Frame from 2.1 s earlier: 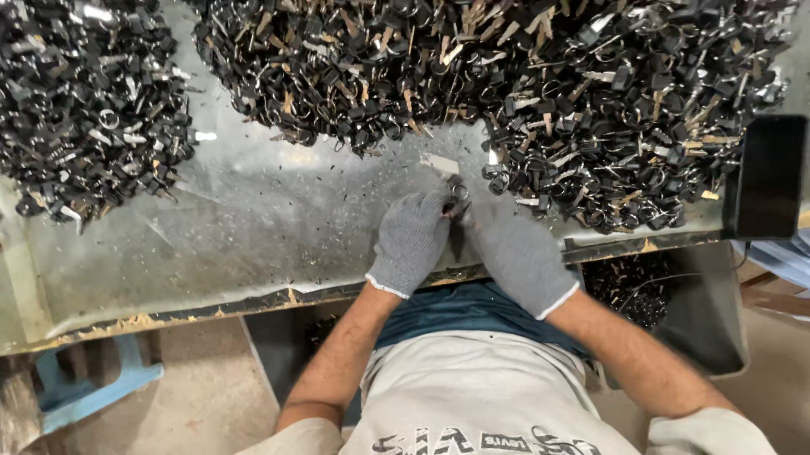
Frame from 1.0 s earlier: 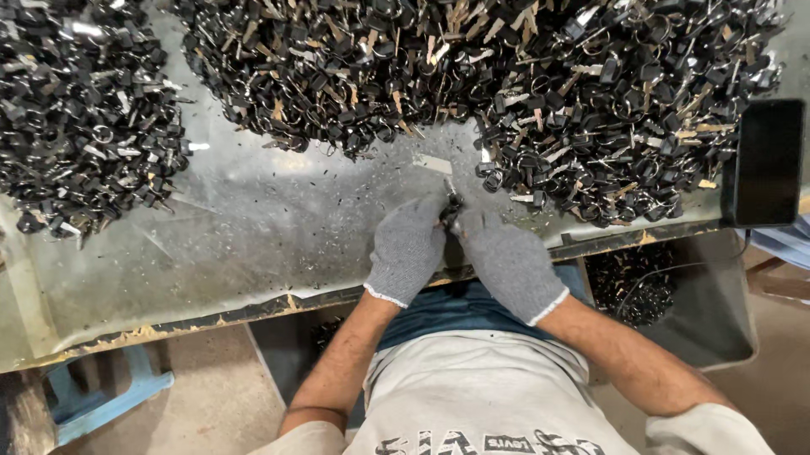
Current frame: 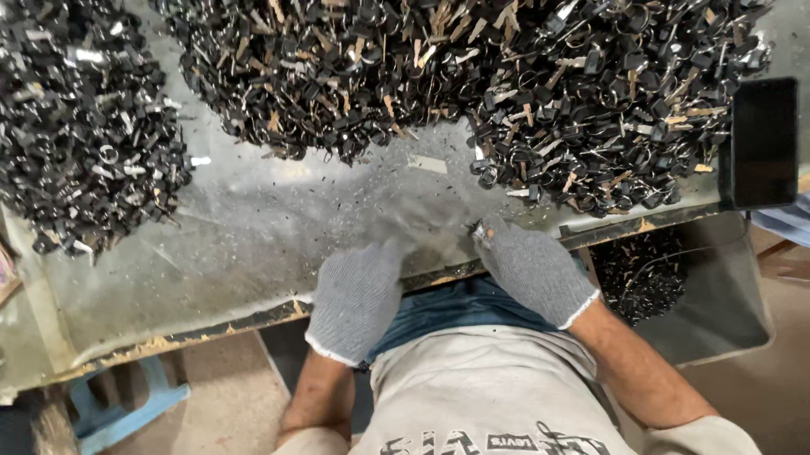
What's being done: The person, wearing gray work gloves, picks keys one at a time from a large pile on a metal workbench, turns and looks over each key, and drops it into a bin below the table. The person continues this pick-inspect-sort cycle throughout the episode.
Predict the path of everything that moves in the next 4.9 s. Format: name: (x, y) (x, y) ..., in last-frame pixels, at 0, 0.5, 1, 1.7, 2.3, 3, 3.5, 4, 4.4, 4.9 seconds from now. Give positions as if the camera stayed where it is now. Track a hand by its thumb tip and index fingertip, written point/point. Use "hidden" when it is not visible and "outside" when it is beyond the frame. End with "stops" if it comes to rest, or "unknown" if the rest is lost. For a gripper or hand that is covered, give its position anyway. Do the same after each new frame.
small metal hand cutter: (481, 234) (489, 204) (462, 214) (463, 210) (454, 221) (458, 230) (461, 225) (464, 221) (467, 244) (473, 215)
black-headed keys on a ring: hidden (475, 195) (458, 202) (458, 202) (458, 204) (459, 201) (462, 203) (461, 211) (453, 219) (461, 206)
left hand: (391, 268)/(403, 246) (465, 210)/(463, 192) (444, 219)/(443, 200) (448, 223)/(447, 205) (442, 225)/(447, 204) (439, 229)/(439, 204) (440, 237)/(447, 217) (444, 232)/(443, 213) (440, 219)/(452, 188) (448, 221)/(449, 203)
right hand: (480, 243)/(490, 230) (490, 222)/(501, 205) (474, 225)/(480, 196) (475, 222)/(476, 197) (464, 231)/(469, 212) (476, 235)/(482, 227) (471, 241)/(481, 231) (479, 232)/(489, 215) (470, 257)/(484, 245) (476, 234)/(488, 228)

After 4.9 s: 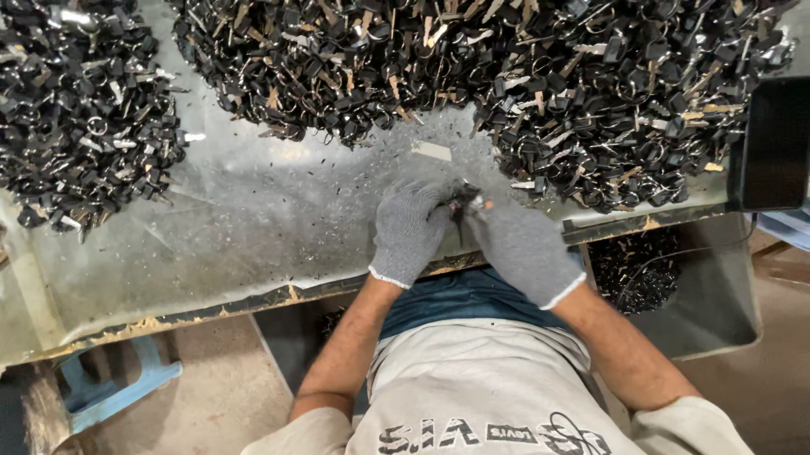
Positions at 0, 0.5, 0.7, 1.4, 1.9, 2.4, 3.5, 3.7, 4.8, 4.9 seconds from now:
small metal hand cutter: (476, 205) (464, 197) (469, 194) (470, 210) (471, 215) (488, 195) (473, 199) (472, 230) (485, 193) (475, 192)
black-headed keys on a ring: hidden hidden hidden hidden hidden (474, 187) (465, 182) (460, 202) (467, 188) (465, 187)
left hand: (450, 210)/(452, 192) (446, 209)/(447, 194) (445, 208)/(446, 193) (445, 224)/(440, 218) (442, 205)/(444, 202) (462, 202)/(465, 181) (455, 209)/(451, 191) (456, 201)/(474, 173) (449, 197)/(448, 181) (449, 200)/(448, 184)
right hand: (478, 224)/(490, 219) (481, 211)/(489, 199) (470, 211)/(483, 196) (481, 220)/(490, 206) (476, 232)/(488, 219) (497, 223)/(505, 200) (477, 210)/(490, 204) (470, 243)/(484, 232) (486, 210)/(494, 203) (486, 208)/(498, 201)

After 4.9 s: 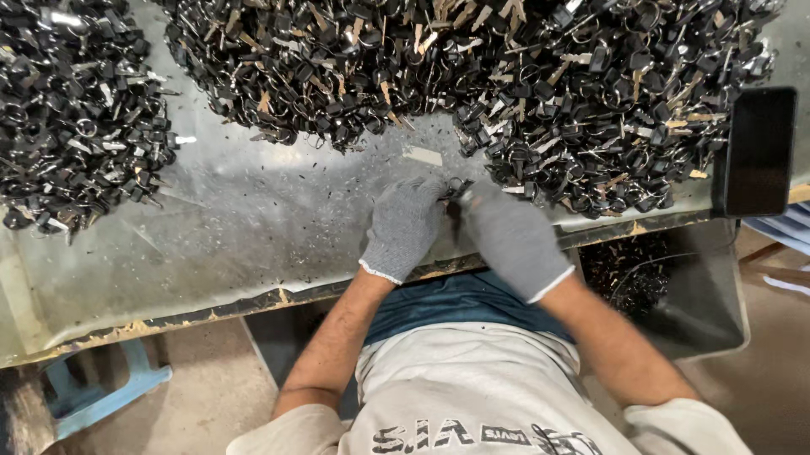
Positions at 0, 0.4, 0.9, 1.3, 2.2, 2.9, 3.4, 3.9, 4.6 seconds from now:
small metal hand cutter: (466, 197) (469, 196) (474, 193) (458, 217) (459, 215) (476, 217) (455, 211) (466, 209) hidden
left hand: (440, 205)/(439, 189) (438, 207)/(441, 180) (441, 213)/(433, 188) (432, 212)/(431, 194) (431, 226)/(440, 203) (446, 209)/(441, 195) (436, 214)/(435, 197) (439, 212)/(434, 199) (433, 217)/(444, 199)
right hand: (477, 213)/(489, 206) (477, 216)/(482, 200) (466, 205)/(480, 193) (477, 229)/(484, 211) (462, 235)/(471, 225) (474, 234)/(487, 232) (463, 227)/(472, 206) (467, 225)/(473, 207) (461, 229)/(469, 216)

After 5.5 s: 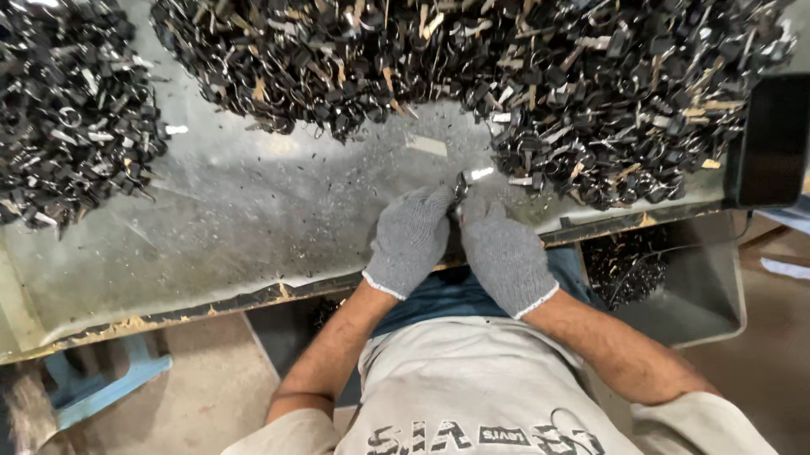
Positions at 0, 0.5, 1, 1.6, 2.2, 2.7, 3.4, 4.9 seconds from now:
small metal hand cutter: hidden (468, 227) (491, 207) (462, 186) (465, 206) (470, 203) (497, 185) (462, 183)
black-headed keys on a ring: (463, 186) (469, 191) (470, 186) (457, 177) (460, 192) (450, 202) hidden hidden
black-headed keys on a ring: hidden hidden hidden hidden hidden hidden (492, 186) (453, 178)
left hand: (440, 214)/(448, 197) (434, 212)/(446, 174) (447, 194)/(450, 163) (444, 201)/(443, 189) (447, 216)/(442, 214) (427, 216)/(429, 207) (474, 196)/(470, 176) (445, 196)/(444, 183)
right hand: (471, 224)/(478, 210) (469, 242)/(483, 234) (487, 224)/(500, 213) (474, 199)/(482, 184) (479, 216)/(488, 204) (474, 217)/(486, 204) (500, 223)/(510, 201) (471, 199)/(481, 179)

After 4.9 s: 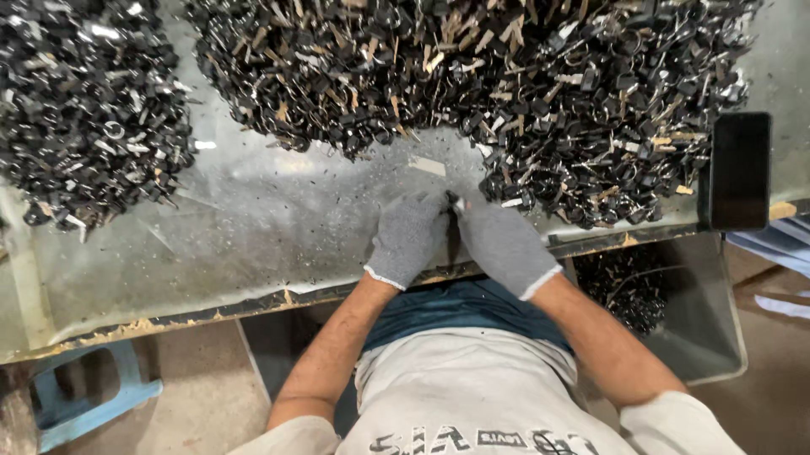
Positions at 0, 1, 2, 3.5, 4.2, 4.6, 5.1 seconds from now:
small metal hand cutter: (459, 205) hidden (454, 220) hidden (460, 228) (456, 235) (457, 228)
black-headed keys on a ring: (452, 200) (465, 224) (461, 198) (464, 197) (446, 207) stops
left hand: (444, 216)/(443, 205) (459, 229)/(464, 205) (438, 222)/(441, 206) (438, 225)/(447, 204) (436, 221)/(431, 200) (437, 236)/(439, 208) (438, 245)/(445, 224)
right hand: (468, 219)/(477, 202) (479, 247)/(485, 233) (473, 232)/(477, 217) (465, 235)/(467, 218) (473, 243)/(482, 222) (467, 241)/(476, 234) (462, 249)/(470, 242)

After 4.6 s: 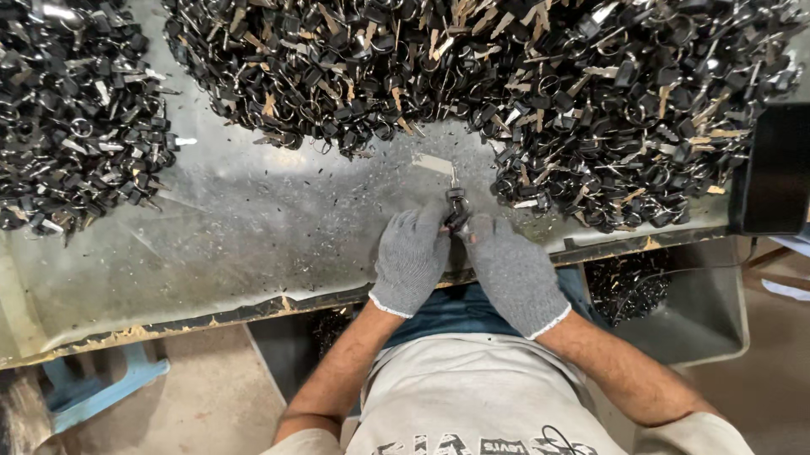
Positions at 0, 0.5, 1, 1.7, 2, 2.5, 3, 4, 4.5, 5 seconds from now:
small metal hand cutter: (463, 233) (464, 225) (465, 217) (502, 223) (528, 219) (477, 257) (486, 240) (479, 219) (468, 216) (483, 222)
black-headed keys on a ring: hidden hidden hidden hidden (512, 190) (451, 248) (457, 231) (468, 198) stops
left hand: (443, 234)/(445, 204) (443, 243)/(452, 221) (443, 231)/(447, 212) (376, 245)/(384, 224) (503, 199)/(507, 174) (464, 268)/(459, 233) (458, 251)/(465, 236) (454, 218)/(450, 203) stops
right hand: (474, 239)/(484, 231) (469, 248)/(478, 240) (468, 234)/(478, 195) (489, 241)/(497, 231) (503, 226)/(521, 201) (470, 273)/(467, 240) (479, 261)/(475, 249) (476, 235)/(481, 224) (485, 226)/(495, 218) (483, 235)/(489, 227)

